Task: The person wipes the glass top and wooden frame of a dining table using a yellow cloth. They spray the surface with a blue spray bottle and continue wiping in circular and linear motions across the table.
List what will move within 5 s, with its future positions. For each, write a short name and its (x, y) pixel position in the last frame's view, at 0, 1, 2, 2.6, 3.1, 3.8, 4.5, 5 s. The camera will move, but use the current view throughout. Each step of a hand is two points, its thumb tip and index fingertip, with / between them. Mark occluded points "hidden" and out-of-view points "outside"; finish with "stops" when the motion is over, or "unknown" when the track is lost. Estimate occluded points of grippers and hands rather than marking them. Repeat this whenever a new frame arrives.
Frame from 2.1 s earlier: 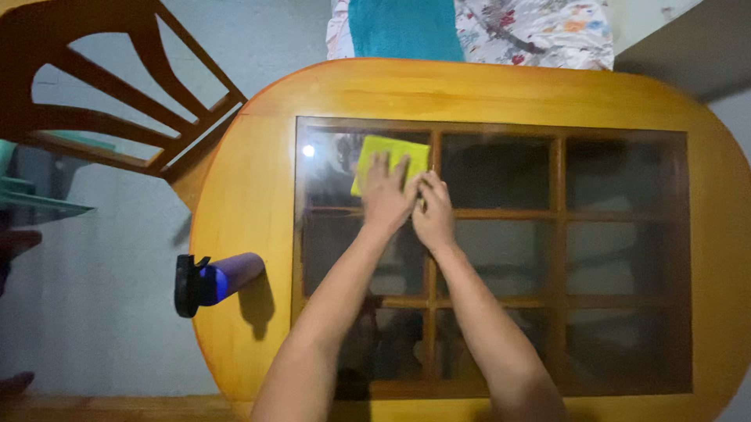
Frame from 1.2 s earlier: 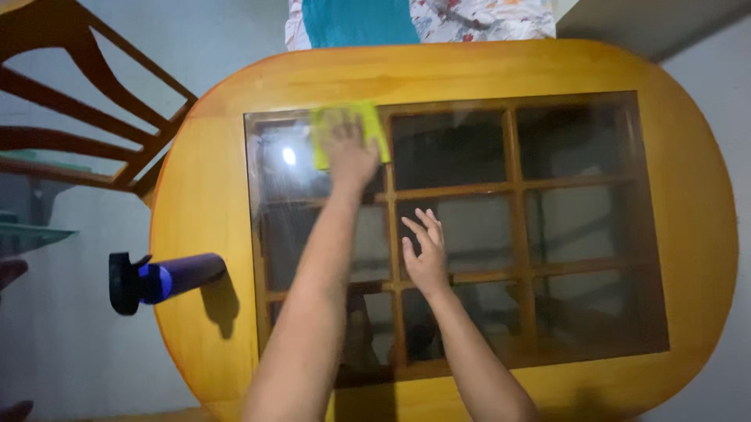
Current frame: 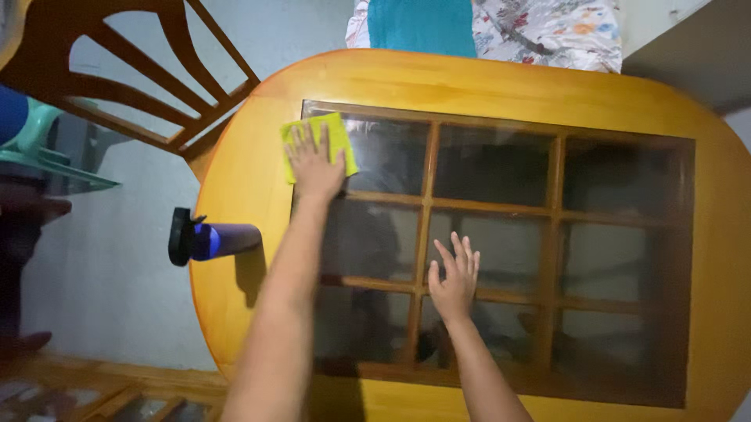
yellow cloth: (318, 148) (325, 175) (333, 205) (384, 174) (354, 124) (413, 216) (455, 170) (497, 198)
left hand: (343, 150)/(322, 121) (353, 186)/(337, 152) (359, 202)/(335, 179) (405, 177)/(388, 160) (385, 132)/(367, 103) (439, 228)/(425, 197) (468, 181)/(451, 167) (455, 201)/(460, 176)
right hand: (435, 263)/(436, 242) (436, 261)/(438, 240) (436, 259)/(438, 239) (439, 261)/(441, 241) (442, 259)/(443, 241) (456, 263)/(458, 242) (477, 223)/(479, 204) (466, 209)/(474, 184)

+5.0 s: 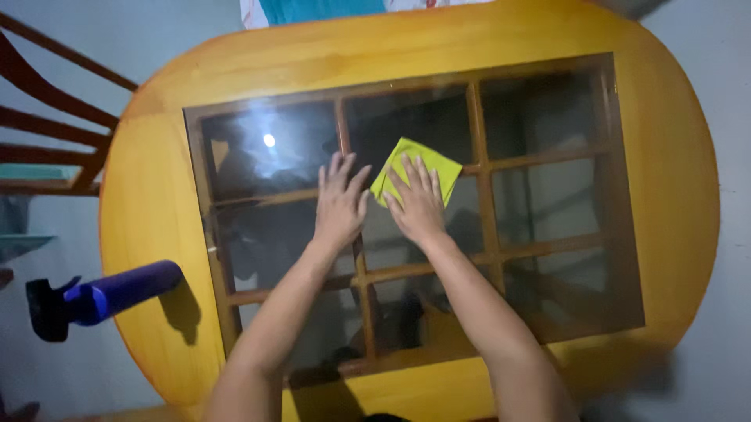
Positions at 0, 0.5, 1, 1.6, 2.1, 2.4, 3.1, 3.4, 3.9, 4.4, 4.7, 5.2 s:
yellow cloth: (415, 178) (350, 141) (345, 117) (412, 109) (419, 143) (357, 144) (345, 119) (359, 179) (474, 144) (535, 122) (444, 144) (505, 86)
left hand: (370, 193)/(368, 166) (349, 191)/(334, 158) (352, 190)/(337, 158) (350, 192)/(336, 160) (352, 191)/(339, 159) (347, 194)/(334, 163) (352, 195)/(335, 165) (349, 193)/(333, 162) (395, 191)/(387, 166) (435, 194)/(430, 163) (432, 192)/(428, 170) (436, 194)/(435, 172)
right hand: (387, 197)/(390, 168) (333, 157)/(320, 134) (331, 126)/(328, 101) (397, 106)/(416, 84) (403, 155)/(405, 135) (343, 161)/(344, 135) (326, 132)/(317, 102) (349, 211)/(338, 186) (451, 143)/(470, 119) (501, 122)/(523, 98) (426, 168)/(417, 141) (487, 79)/(506, 53)

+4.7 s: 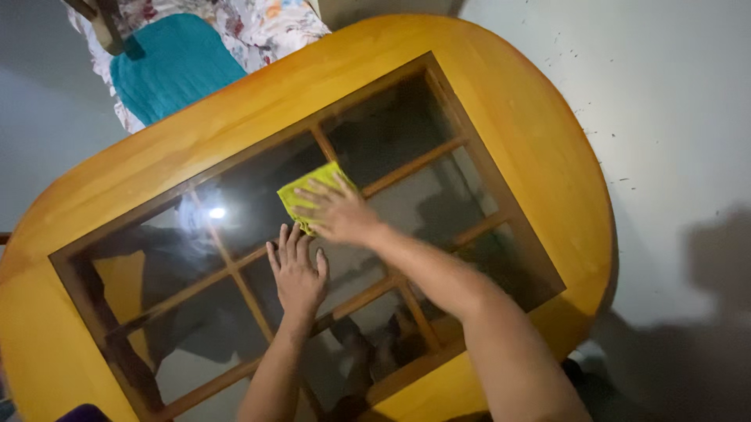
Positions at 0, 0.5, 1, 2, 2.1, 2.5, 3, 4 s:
yellow cloth: (320, 200) (359, 127) (406, 95) (508, 152) (468, 159) (325, 242) (476, 141) (466, 67)
left hand: (320, 252)/(309, 232) (323, 253)/(316, 232) (322, 251)/(315, 230) (324, 253)/(317, 232) (324, 254)/(317, 232) (331, 232)/(318, 211) (382, 230)/(367, 204) (378, 229)/(364, 204)
right hand: (311, 229)/(292, 207) (339, 127)/(347, 99) (385, 113)/(395, 80) (475, 149)/(494, 126) (444, 158)/(466, 135) (327, 277)/(312, 243) (455, 139)/(469, 117) (442, 60)/(459, 39)

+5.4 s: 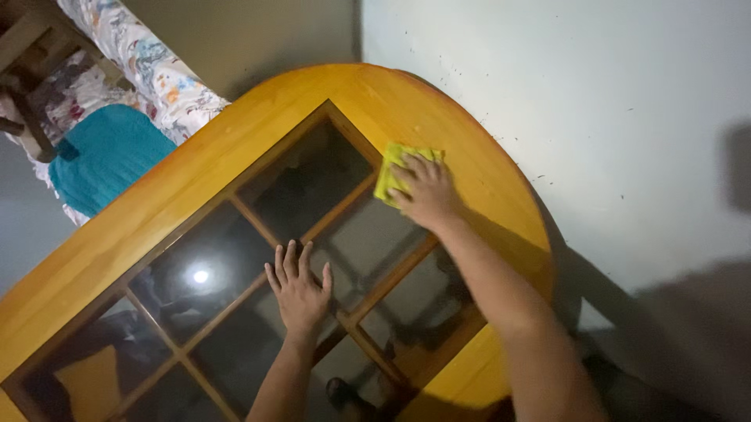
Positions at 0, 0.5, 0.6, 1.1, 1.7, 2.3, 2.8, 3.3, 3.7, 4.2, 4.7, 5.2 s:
yellow cloth: (410, 176) (413, 145) (420, 160) (408, 167) (433, 187) (451, 186) (433, 191) (422, 153) (480, 163) (487, 216) (457, 221) (473, 181)
left hand: (327, 265)/(307, 243) (327, 268)/(307, 245) (327, 268)/(307, 245) (327, 267)/(308, 245) (327, 263)/(305, 241) (326, 262)/(305, 240) (327, 265)/(306, 243) (326, 262)/(307, 239) (324, 260)/(304, 240) (324, 259)/(302, 237) (322, 266)/(301, 245) (361, 296)/(348, 271)
right hand: (393, 189)/(397, 160) (386, 153)/(395, 126) (396, 175)/(401, 144) (381, 176)/(389, 147) (409, 198)/(414, 171) (429, 198)/(437, 170) (410, 205)/(415, 175) (395, 157)/(405, 132) (453, 160)/(474, 139) (463, 217)/(483, 190) (433, 231)/(445, 195) (444, 184)/(469, 158)

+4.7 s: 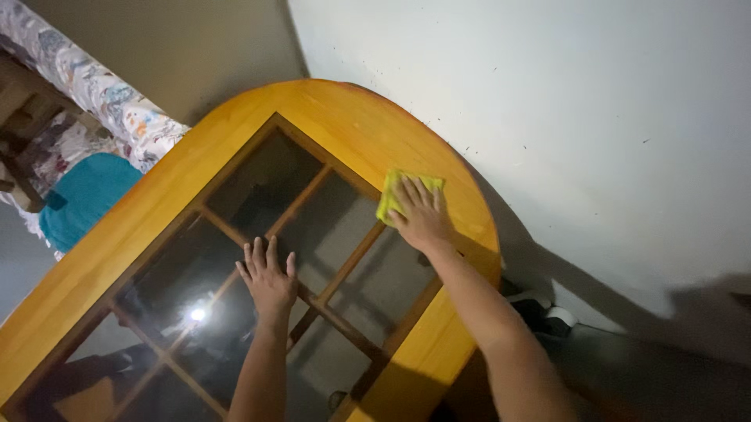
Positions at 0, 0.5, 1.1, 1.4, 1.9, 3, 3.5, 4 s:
yellow cloth: (411, 200) (421, 163) (434, 170) (450, 202) (449, 229) (423, 270) (436, 262) (322, 222)
left hand: (292, 255)/(272, 238) (330, 278)/(316, 256) (332, 280)/(318, 258) (332, 278)/(317, 257) (332, 278)/(318, 256) (337, 276)/(325, 252) (466, 288)/(469, 259) (358, 216)/(343, 195)
right hand: (390, 211)/(398, 179) (395, 169)/(415, 144) (410, 168)/(430, 149) (428, 204)/(440, 181) (424, 236)/(436, 211) (407, 274)/(417, 249) (467, 280)/(473, 263) (475, 236)/(489, 218)

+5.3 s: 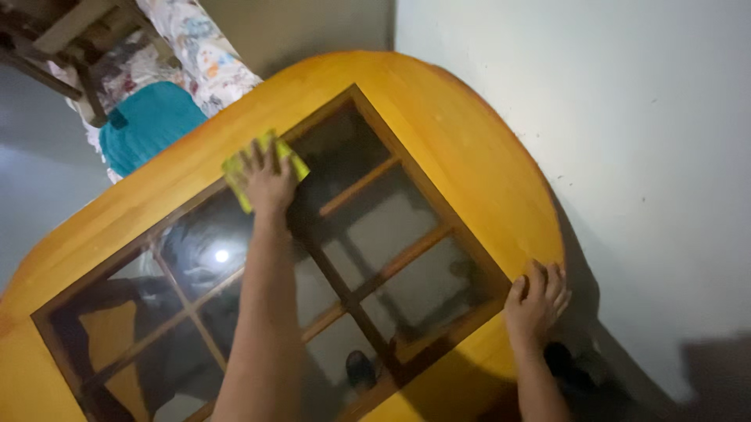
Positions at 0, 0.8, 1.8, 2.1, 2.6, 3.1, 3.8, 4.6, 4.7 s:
yellow cloth: (265, 171) (367, 144) (409, 212) (439, 238) (285, 242) (444, 263) (355, 255) (370, 268) (387, 286)
left hand: (288, 158)/(270, 137) (400, 143)/(389, 114) (434, 217)/(429, 189) (450, 251)/(459, 242) (310, 221)/(282, 207) (474, 281)/(474, 248) (386, 252)/(364, 225) (400, 272)/(388, 243) (417, 294)/(406, 263)
right hand: (519, 278)/(533, 262) (524, 274)/(541, 258) (526, 268)/(543, 253) (526, 268)/(541, 253) (522, 266)/(537, 250) (523, 267)/(537, 252) (521, 265)/(537, 248) (528, 267)/(542, 251) (524, 271)/(539, 254)

